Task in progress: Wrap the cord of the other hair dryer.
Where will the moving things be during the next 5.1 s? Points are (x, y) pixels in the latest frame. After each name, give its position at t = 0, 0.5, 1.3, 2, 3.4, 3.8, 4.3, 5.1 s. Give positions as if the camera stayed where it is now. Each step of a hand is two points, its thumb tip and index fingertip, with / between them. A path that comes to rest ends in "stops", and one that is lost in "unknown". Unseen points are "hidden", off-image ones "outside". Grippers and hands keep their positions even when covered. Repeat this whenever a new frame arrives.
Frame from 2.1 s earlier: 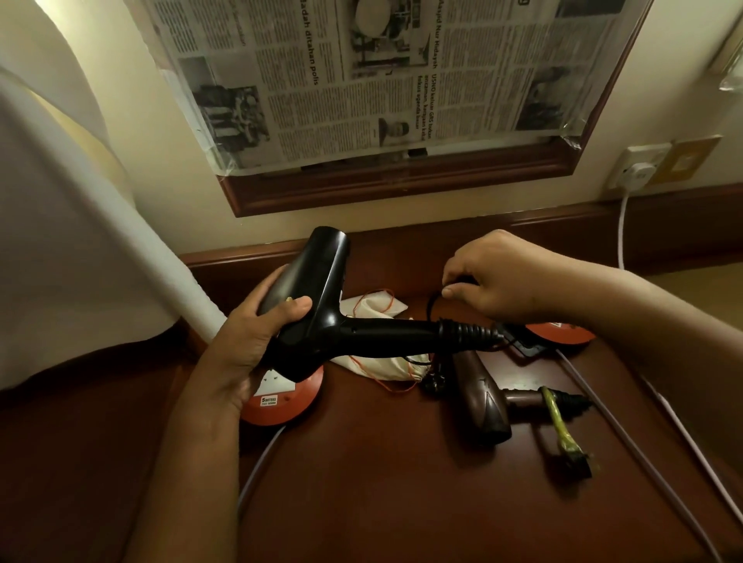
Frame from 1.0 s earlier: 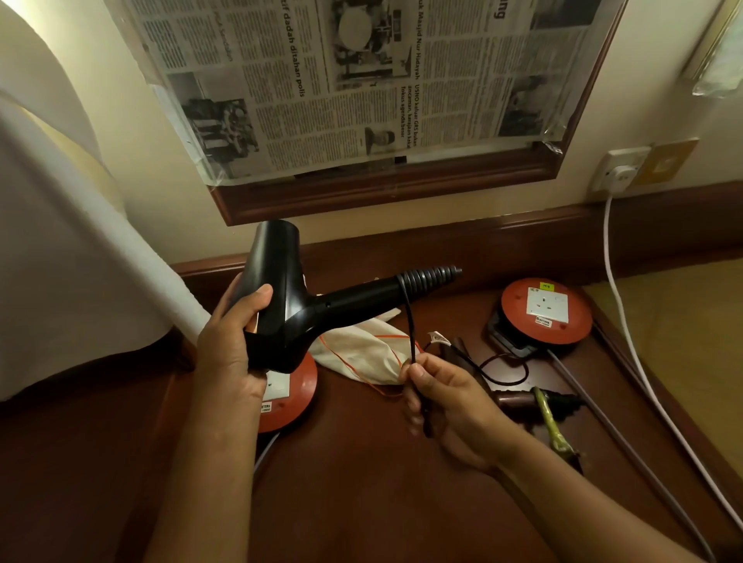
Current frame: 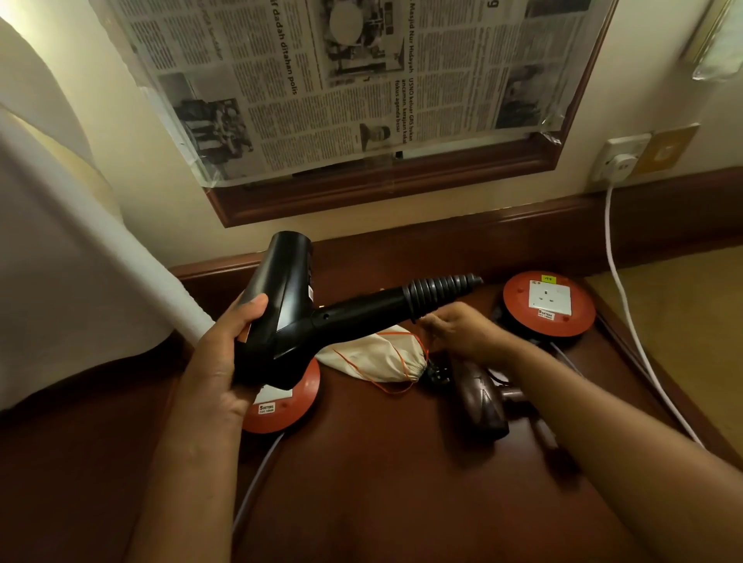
black hair dryer: (290, 325) (305, 332) (314, 322) (304, 326) (299, 333) (294, 335) (317, 347) (322, 334)
black power cord with plug: (418, 316) (425, 311) (418, 293) (409, 330) (402, 330) (412, 323) (433, 364) (426, 334)
left hand: (271, 302)/(280, 293) (288, 310)/(298, 279) (302, 290)/(282, 266) (289, 303)/(276, 285) (278, 307)/(290, 300) (272, 306)/(285, 296) (305, 323)/(307, 287) (314, 306)/(294, 278)
right hand: (413, 315)/(424, 346) (416, 289)/(426, 298) (420, 268)/(421, 269) (411, 350)/(407, 376) (402, 348)/(407, 394) (414, 329)/(408, 350) (419, 341)/(417, 353) (425, 310)/(429, 328)

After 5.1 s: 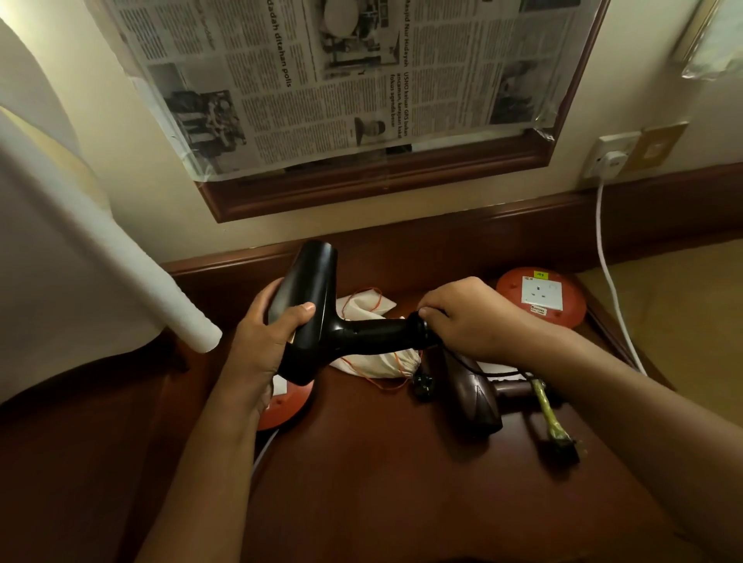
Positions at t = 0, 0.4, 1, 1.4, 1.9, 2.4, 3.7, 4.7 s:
black hair dryer: (318, 329) (298, 294) (293, 307) (297, 311) (297, 317) (281, 326) (299, 322) (288, 320)
black power cord with plug: (421, 329) (404, 289) (405, 311) (410, 311) (408, 309) (414, 308) (392, 312) (384, 312)
left hand: (310, 301)/(289, 273) (286, 273)/(250, 249) (274, 285)/(257, 267) (274, 289)/(268, 272) (273, 295)/(281, 284) (265, 303)/(287, 291) (293, 301)/(256, 271) (275, 301)/(257, 278)
right hand: (421, 304)/(425, 322) (415, 301)/(400, 294) (410, 340)/(410, 380) (420, 348)/(408, 382) (406, 332)/(406, 369) (416, 316)/(420, 325) (393, 301)/(397, 310) (391, 330)/(388, 389)

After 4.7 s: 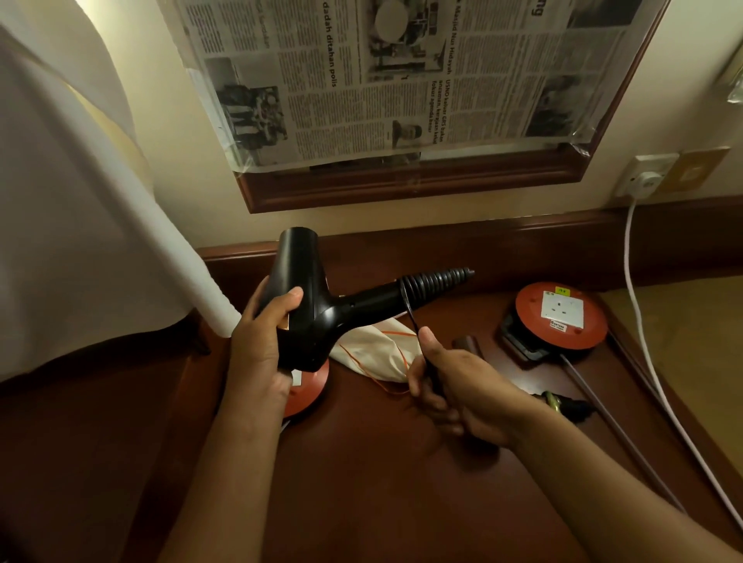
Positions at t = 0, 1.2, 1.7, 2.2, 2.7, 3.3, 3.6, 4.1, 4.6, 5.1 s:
black hair dryer: (316, 311) (306, 265) (314, 286) (314, 308) (319, 305) (318, 286) (329, 286) (334, 292) (327, 297) (325, 289)
black power cord with plug: (411, 311) (417, 280) (419, 302) (438, 318) (424, 314) (415, 291) (428, 295) (429, 299) (423, 300) (436, 286)
left hand: (306, 291)/(288, 268) (287, 241)/(294, 241) (302, 262)/(310, 253) (307, 281)/(317, 276) (320, 273)/(307, 250) (318, 259)/(281, 232) (325, 264)/(286, 232) (323, 270)/(298, 250) (316, 270)/(309, 259) (311, 263)/(322, 256)
right hand: (417, 329)/(409, 387) (439, 322)/(423, 344) (423, 325)/(427, 347) (430, 319)/(434, 324) (421, 268)/(428, 276) (426, 288)/(418, 294) (433, 311)/(424, 313) (429, 314)/(426, 371) (415, 324)/(418, 365) (427, 306)/(425, 332)

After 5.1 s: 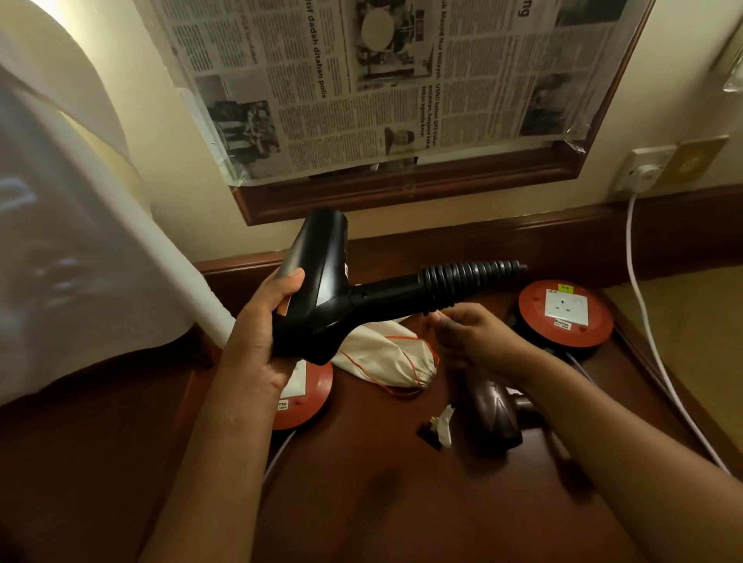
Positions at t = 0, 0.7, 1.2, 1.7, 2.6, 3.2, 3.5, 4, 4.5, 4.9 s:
black hair dryer: (322, 302) (341, 320) (344, 316) (332, 305) (331, 304) (331, 310) (329, 316) (365, 326) (365, 318) (348, 303)
black power cord with plug: (434, 293) (442, 330) (434, 309) (424, 298) (427, 304) (432, 307) (445, 320) (460, 344) (440, 326) (429, 299)
left hand: (306, 276)/(318, 268) (331, 298)/(321, 260) (338, 297)/(324, 284) (325, 286)/(310, 268) (317, 284)/(313, 279) (313, 285)/(323, 279) (312, 291)/(330, 285) (361, 300)/(361, 284) (370, 290)/(352, 284) (349, 279)/(330, 271)
right hand: (426, 313)/(424, 340) (430, 282)/(443, 284) (420, 279)/(446, 287) (434, 321)/(421, 329) (426, 354)/(431, 417) (426, 349)/(435, 384) (452, 341)/(459, 356) (453, 294)/(465, 299) (436, 295)/(455, 304) (441, 294)/(438, 308)

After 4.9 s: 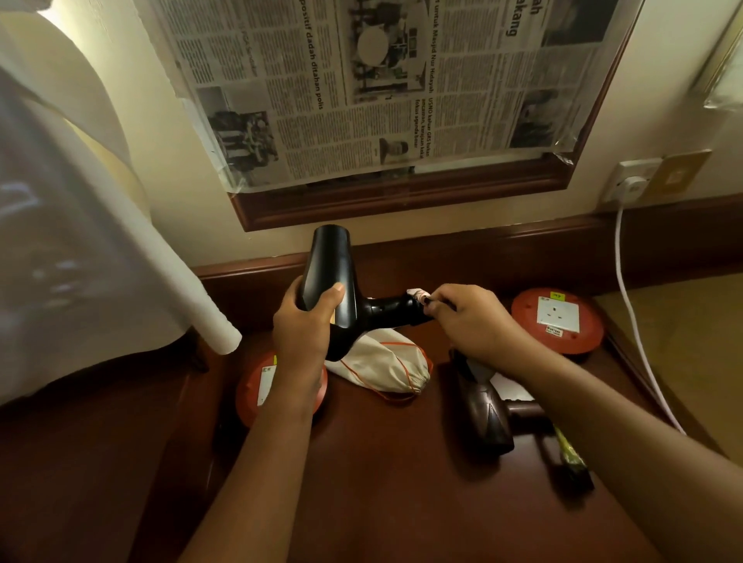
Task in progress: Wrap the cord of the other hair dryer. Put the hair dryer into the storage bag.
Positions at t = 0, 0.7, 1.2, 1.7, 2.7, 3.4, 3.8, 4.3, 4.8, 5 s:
black hair dryer: (341, 308) (342, 308) (341, 312) (337, 313) (369, 409) (369, 461) (371, 466) (372, 465) (387, 473) (398, 479)
black power cord with plug: (420, 304) (429, 302) (418, 295) (431, 301) (438, 434) (411, 462) (414, 469) (416, 468) (437, 478) (437, 478)
left hand: (343, 284)/(325, 276) (336, 286)/(320, 276) (329, 289)/(327, 291) (318, 287)/(333, 286) (364, 389)/(358, 367) (366, 455)/(348, 434) (364, 462)/(344, 443) (365, 458)/(340, 446) (376, 437)/(360, 413) (398, 416)/(387, 397)
right hand: (432, 299)/(429, 313) (411, 338)/(413, 365) (408, 350)/(407, 364) (435, 353)/(429, 348) (410, 384)/(399, 387) (407, 437)/(409, 437) (415, 450)/(417, 443) (420, 445)/(415, 442) (440, 414)/(430, 409) (443, 383)/(433, 382)

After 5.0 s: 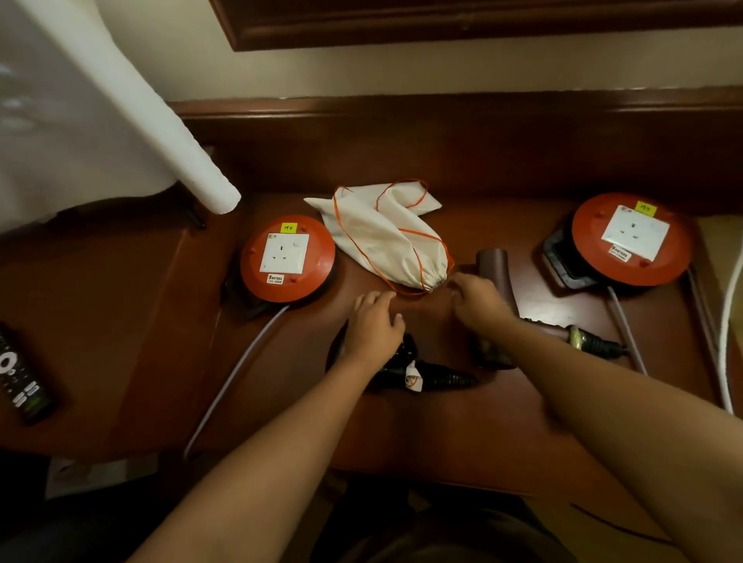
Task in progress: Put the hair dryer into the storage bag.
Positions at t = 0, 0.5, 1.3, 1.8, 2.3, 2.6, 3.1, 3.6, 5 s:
cream drawstring bag with orange cord: (383, 232) (389, 225) (389, 218) (435, 220) (442, 272) (446, 277) (451, 282) (447, 281) (440, 263)
left hand: (397, 313)/(391, 291) (425, 295)/(422, 273) (431, 277)/(413, 253) (436, 245)/(431, 230) (437, 247)/(434, 231) (439, 238)/(435, 223) (444, 221)/(436, 225) (439, 222)/(426, 227) (403, 209)/(404, 213)
right hand: (457, 289)/(447, 285) (452, 274)/(442, 264) (444, 268)/(444, 259) (451, 238)/(452, 228) (452, 246)/(452, 227) (453, 239)/(449, 226) (461, 218)/(458, 216) (473, 206)/(463, 202) (487, 199)/(483, 210)

